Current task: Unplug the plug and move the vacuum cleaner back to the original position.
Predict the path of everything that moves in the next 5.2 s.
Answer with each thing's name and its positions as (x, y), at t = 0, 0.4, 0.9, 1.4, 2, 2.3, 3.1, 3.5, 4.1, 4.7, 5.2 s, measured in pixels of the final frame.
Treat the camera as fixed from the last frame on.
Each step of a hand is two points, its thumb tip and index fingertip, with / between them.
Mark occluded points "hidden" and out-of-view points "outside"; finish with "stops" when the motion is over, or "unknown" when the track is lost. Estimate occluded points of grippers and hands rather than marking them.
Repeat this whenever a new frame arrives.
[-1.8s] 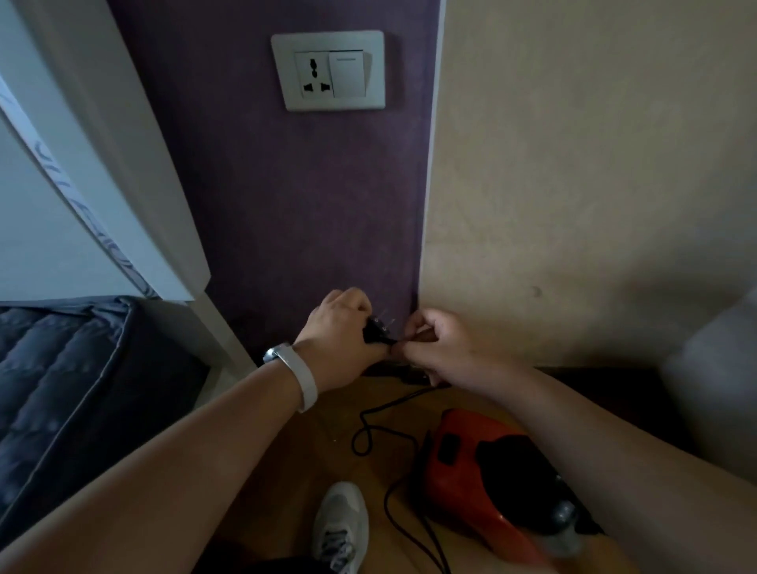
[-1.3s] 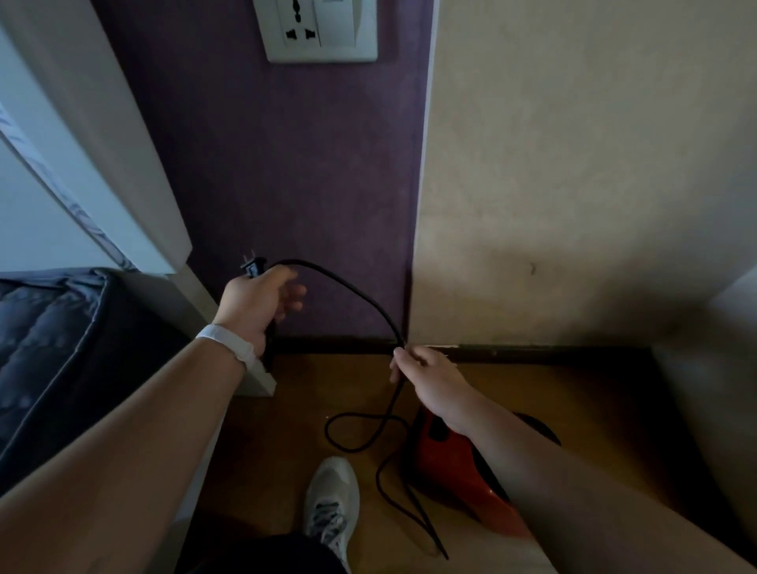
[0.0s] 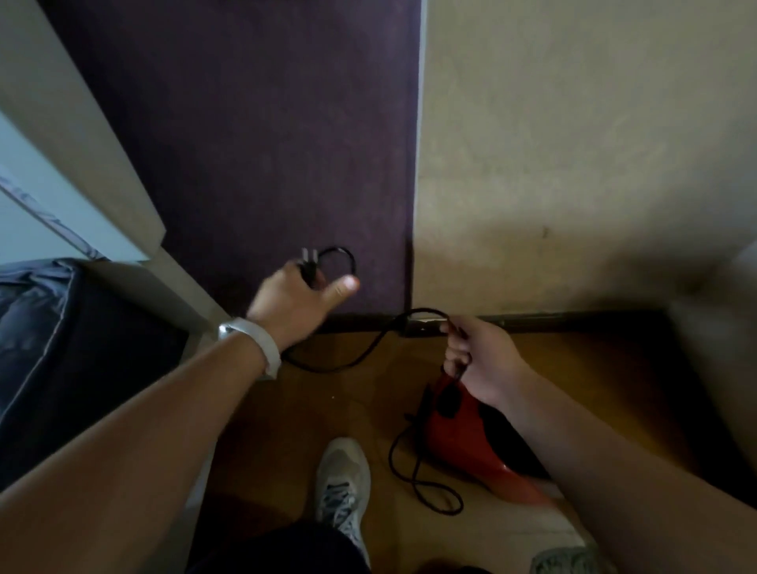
red and black vacuum cleaner with hose: (487, 440) (487, 440) (487, 440) (522, 440) (510, 439) (501, 441) (571, 475) outside hidden hidden hidden
black power cord with plug: (329, 278) (450, 324) (490, 344) (586, 441) (577, 437) (578, 438) (648, 444) hidden hidden hidden hidden
left hand: (357, 276)/(322, 283) (482, 373)/(459, 318) (484, 374)/(492, 357) (579, 457)/(569, 425) (565, 438)/(564, 424) (568, 441)/(558, 425) (617, 436)/(615, 432) unknown
right hand: (453, 318)/(446, 332) (462, 309)/(474, 314) (509, 321)/(497, 329) (633, 470)/(654, 440) (653, 562)/(675, 563) outside outside unknown

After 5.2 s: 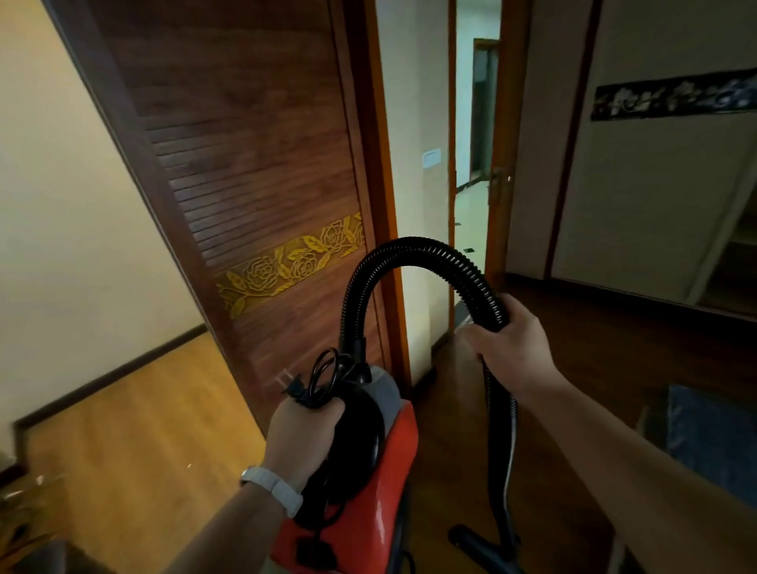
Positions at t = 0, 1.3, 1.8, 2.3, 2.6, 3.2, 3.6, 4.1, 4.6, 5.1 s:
red and black vacuum cleaner with hose: (352, 467) (429, 272) (472, 235) (508, 219) (529, 204) (606, 196) (650, 183) (705, 175) outside outside
black power cord with plug: (315, 383) (424, 247) (469, 211) (507, 204) (534, 192) (601, 184) (652, 166) (715, 162) outside outside
left hand: (338, 407)/(326, 427) (431, 263)/(423, 263) (475, 223)/(471, 225) (510, 216)/(505, 214) (537, 200)/(534, 196) (605, 194)/(602, 193) (651, 177)/(646, 176) (713, 172)/(706, 172) outside outside
right hand: (464, 333)/(471, 312) (519, 239)/(526, 226) (557, 204)/(563, 194) (582, 193)/(586, 186) (606, 182)/(609, 175) (683, 177)/(688, 170) (740, 162)/(746, 157) outside outside outside

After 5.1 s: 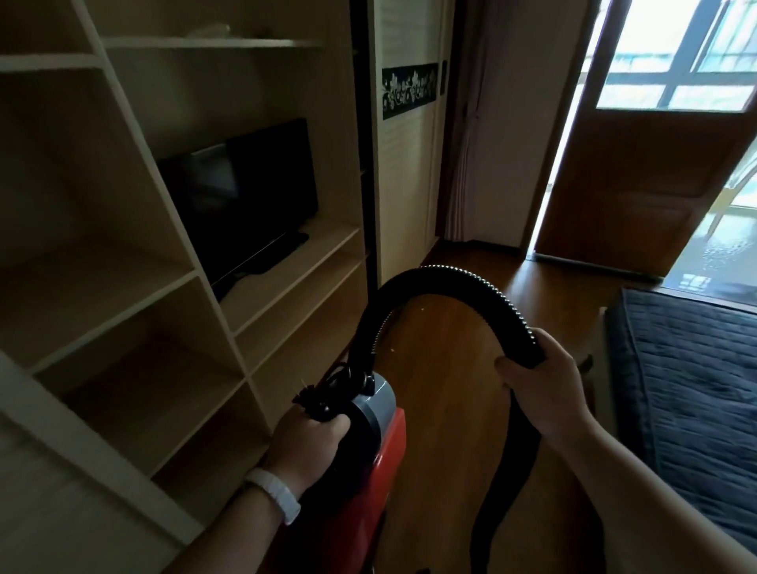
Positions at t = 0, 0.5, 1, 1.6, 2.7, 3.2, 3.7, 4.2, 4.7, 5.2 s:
red and black vacuum cleaner with hose: (351, 467) (310, 342) (322, 281) (399, 237) (465, 184) (485, 171) (494, 158) (505, 147) (550, 146) (595, 141)
black power cord with plug: (325, 396) (304, 304) (328, 253) (396, 213) (471, 167) (486, 161) (496, 146) (513, 140) (557, 139) (603, 134)
left hand: (337, 428)/(325, 440) (310, 330)/(294, 326) (332, 275)/(320, 268) (399, 229)/(394, 227) (473, 181)/(467, 175) (485, 173)/(483, 169) (499, 154)/(497, 151) (512, 147)/(508, 145) (555, 144)/(551, 146) (600, 139)/(598, 140)
right hand: (499, 367)/(505, 352) (424, 287)/(426, 270) (423, 249)/(426, 239) (480, 210)/(484, 199) (536, 164)/(540, 161) (541, 152)/(548, 149) (548, 142)/(553, 137) (555, 137)/(561, 136) (597, 141)/(600, 137) (646, 131)/(650, 132)

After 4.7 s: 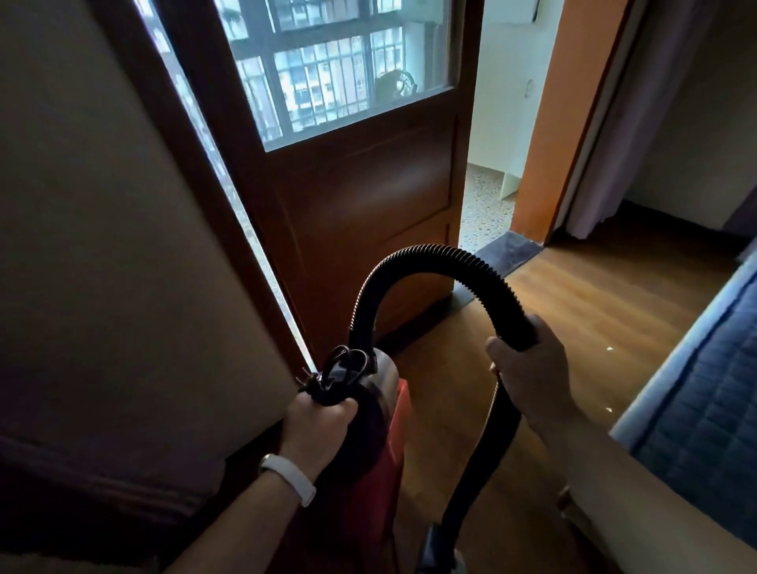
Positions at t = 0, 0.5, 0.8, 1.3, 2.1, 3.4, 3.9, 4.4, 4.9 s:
red and black vacuum cleaner with hose: (358, 444) (430, 309) (445, 267) (474, 190) (568, 145) (636, 101) (690, 88) (713, 88) (728, 80)
black power cord with plug: (334, 375) (410, 263) (440, 226) (484, 170) (563, 127) (638, 91) (687, 76) (712, 81) (733, 74)
left hand: (348, 403)/(343, 414) (418, 282)/(417, 288) (446, 243)/(448, 244) (485, 183)/(480, 183) (564, 141)/(561, 143) (636, 102)/(635, 97) (689, 85)/(690, 84) (716, 89)/(716, 87) (735, 81)/(733, 81)
right hand: (488, 347)/(499, 339) (543, 240)/(553, 238) (558, 210)/(565, 206) (594, 166)/(599, 158) (661, 129)/(668, 125) (714, 86)/(720, 82) outside outside outside

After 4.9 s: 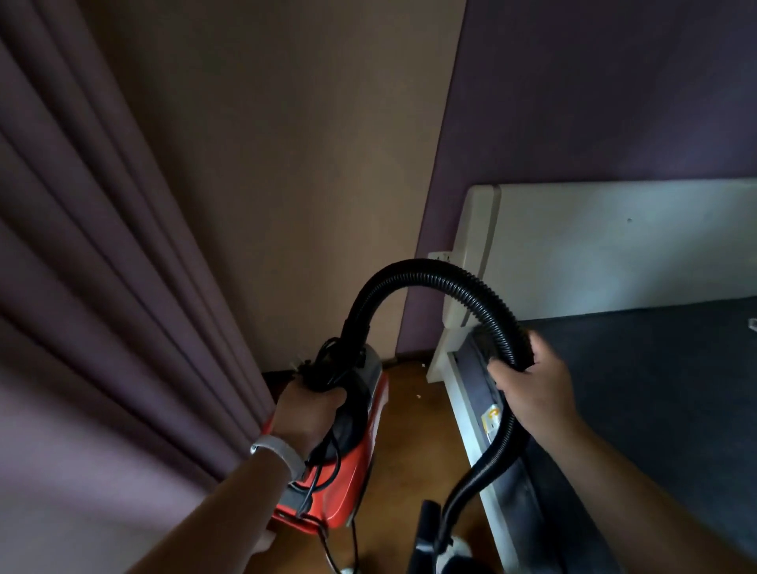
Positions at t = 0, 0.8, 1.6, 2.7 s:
red and black vacuum cleaner with hose: (335, 438) (391, 343) (387, 366) (405, 391)
black power cord with plug: (319, 367) (367, 329) (370, 378) (393, 386)
left hand: (340, 392)/(335, 393) (387, 334)/(379, 343) (382, 388)/(383, 388) (405, 396)/(402, 393)
right hand: (490, 365)/(497, 358) (451, 303)/(453, 294) (431, 317)/(436, 308) (434, 346)/(437, 340)

